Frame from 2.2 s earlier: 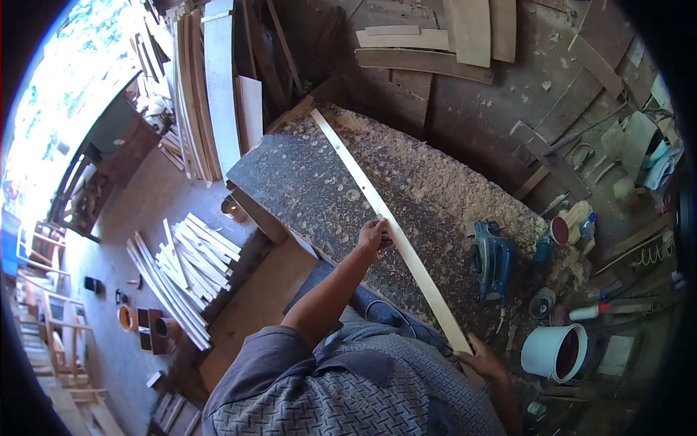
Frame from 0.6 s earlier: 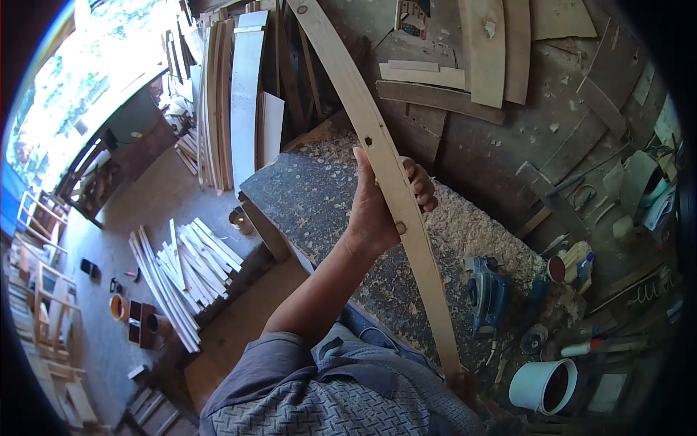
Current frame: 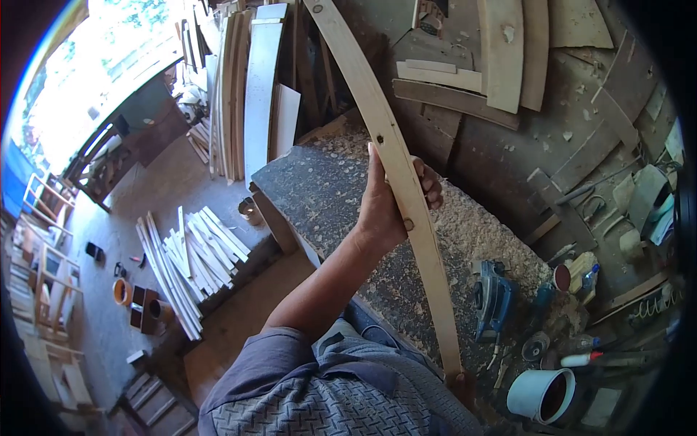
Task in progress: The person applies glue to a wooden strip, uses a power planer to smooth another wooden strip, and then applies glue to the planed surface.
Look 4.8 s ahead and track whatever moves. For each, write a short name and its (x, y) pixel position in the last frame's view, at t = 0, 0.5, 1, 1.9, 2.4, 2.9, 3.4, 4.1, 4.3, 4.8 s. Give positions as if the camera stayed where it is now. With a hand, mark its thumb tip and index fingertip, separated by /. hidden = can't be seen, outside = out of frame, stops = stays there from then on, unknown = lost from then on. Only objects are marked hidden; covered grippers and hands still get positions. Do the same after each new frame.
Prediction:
long curved wooden strip: (409, 196) (289, 193) (157, 218) (86, 282) (110, 284) (179, 285) (244, 253) (288, 238) (292, 229) (305, 211)
round can of sawdust: (251, 210) (251, 210) (251, 210) (251, 210) (249, 213) (221, 208) (281, 177) (334, 173) stops
left hand: (363, 144)/(416, 173) (235, 171)/(276, 183) (156, 213)/(163, 217) (133, 288)/(131, 293) (161, 277)/(157, 283) (239, 336)/(237, 342) (270, 339)/(264, 336) (291, 281)/(285, 281) (298, 258)/(292, 260) (316, 222)/(311, 231)
right hand: (459, 374)/(447, 378) (421, 346)/(429, 348) (242, 269)/(252, 280) (247, 212)/(253, 217) (252, 214)/(255, 216) (232, 205)/(233, 207) (294, 175)/(302, 164) (344, 167)/(345, 166) (345, 179)/(346, 178) (344, 181)/(346, 183)

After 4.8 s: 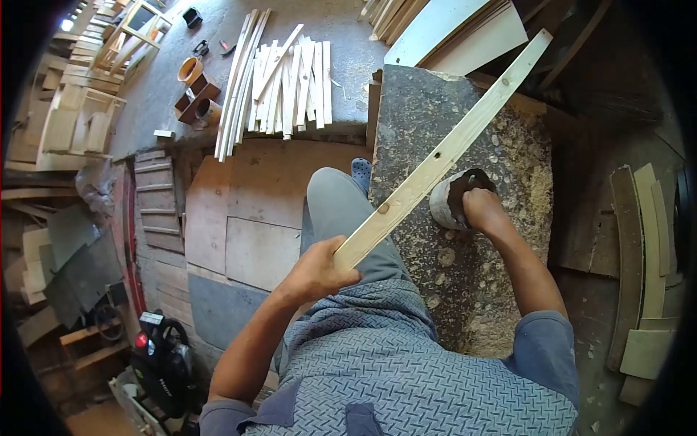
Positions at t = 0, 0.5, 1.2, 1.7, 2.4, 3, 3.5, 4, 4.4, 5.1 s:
long curved wooden strip: (370, 231) (399, 233) (438, 238) (430, 239) (426, 240) (424, 243) (426, 241) (428, 240) (429, 237) (425, 221)
left hand: (360, 272)/(351, 263) (386, 208)/(390, 259) (429, 217)/(421, 267) (424, 246)/(409, 265) (409, 291)/(399, 279) (409, 292)/(399, 280) (409, 293)/(402, 275) (409, 293)/(403, 275) (409, 289)/(400, 276) (398, 277)/(391, 261)
right hand: (470, 203)/(469, 205) (485, 209)/(485, 205) (502, 207)/(502, 203) (475, 222)/(475, 218) (442, 265)/(440, 241) (417, 291)/(420, 260) (464, 238)/(471, 210) (466, 242)/(475, 209) (487, 207)/(486, 207) (456, 194)/(452, 187)

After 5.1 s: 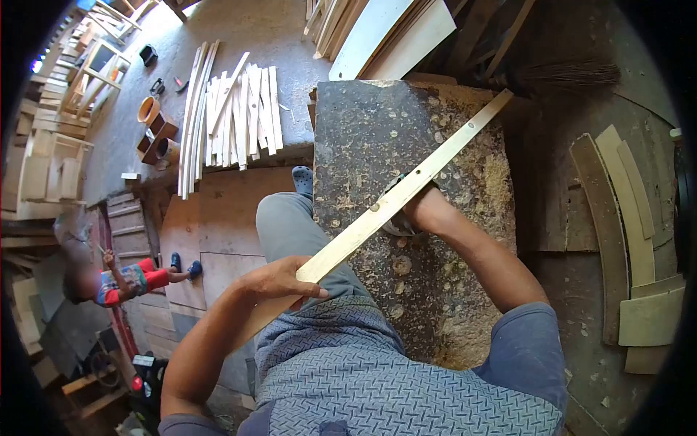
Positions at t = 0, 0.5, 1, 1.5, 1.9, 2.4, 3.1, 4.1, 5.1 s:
long curved wooden strip: (354, 235) (353, 238) (354, 243) (357, 246) stops
left hand: (331, 296)/(329, 279) (330, 296)/(330, 276) (334, 297)/(332, 281) (338, 301)/(337, 282) (343, 303)/(341, 288) (346, 305)/(344, 285) (347, 307)/(344, 289) (348, 305)/(346, 286) (347, 304)/(341, 293)
right hand: (398, 201)/(393, 194) (424, 221)/(425, 219) (423, 204)/(418, 187) (430, 210)/(419, 180) (433, 213)/(423, 177) (421, 230)/(407, 197) (418, 229)/(413, 195) (375, 288)/(359, 266) (414, 215)/(420, 210)

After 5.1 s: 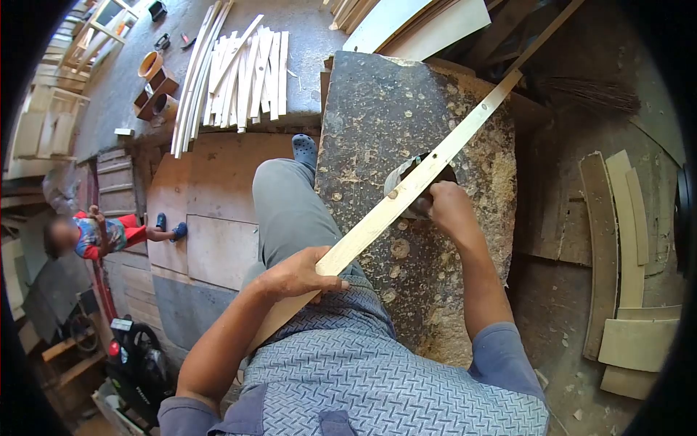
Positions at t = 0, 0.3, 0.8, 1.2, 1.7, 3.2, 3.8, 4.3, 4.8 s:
small white glue bottle: hidden hidden hidden (457, 201) (407, 246) (405, 246) (418, 235) (426, 226) (436, 217)
right hand: (425, 199)/(431, 195) (425, 209)/(433, 198) (429, 201)/(433, 196) (459, 204)/(459, 196) (404, 254)/(407, 243) (399, 252)/(403, 246) (414, 239)/(417, 234) (421, 231)/(425, 226) (433, 220)/(436, 217)

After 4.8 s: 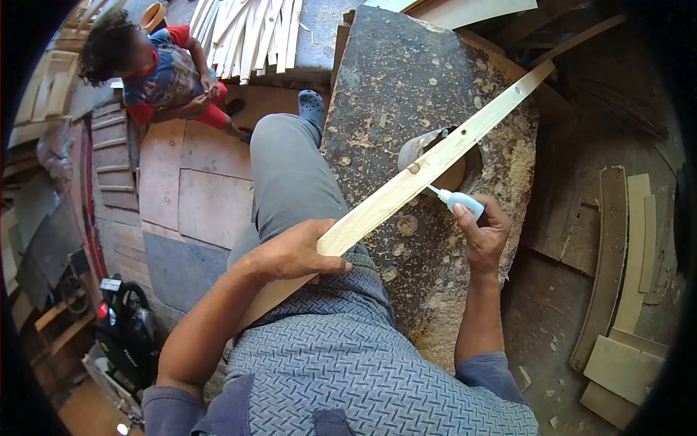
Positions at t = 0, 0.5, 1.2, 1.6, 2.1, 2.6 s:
small white glue bottle: (462, 203) (469, 196) (480, 185) (485, 180) (492, 172) (499, 167)
right hand: (458, 206)/(460, 203) (464, 199)/(466, 195) (476, 187)/(479, 185) (482, 181)/(484, 180) (490, 172)/(491, 171) (497, 166)/(497, 165)

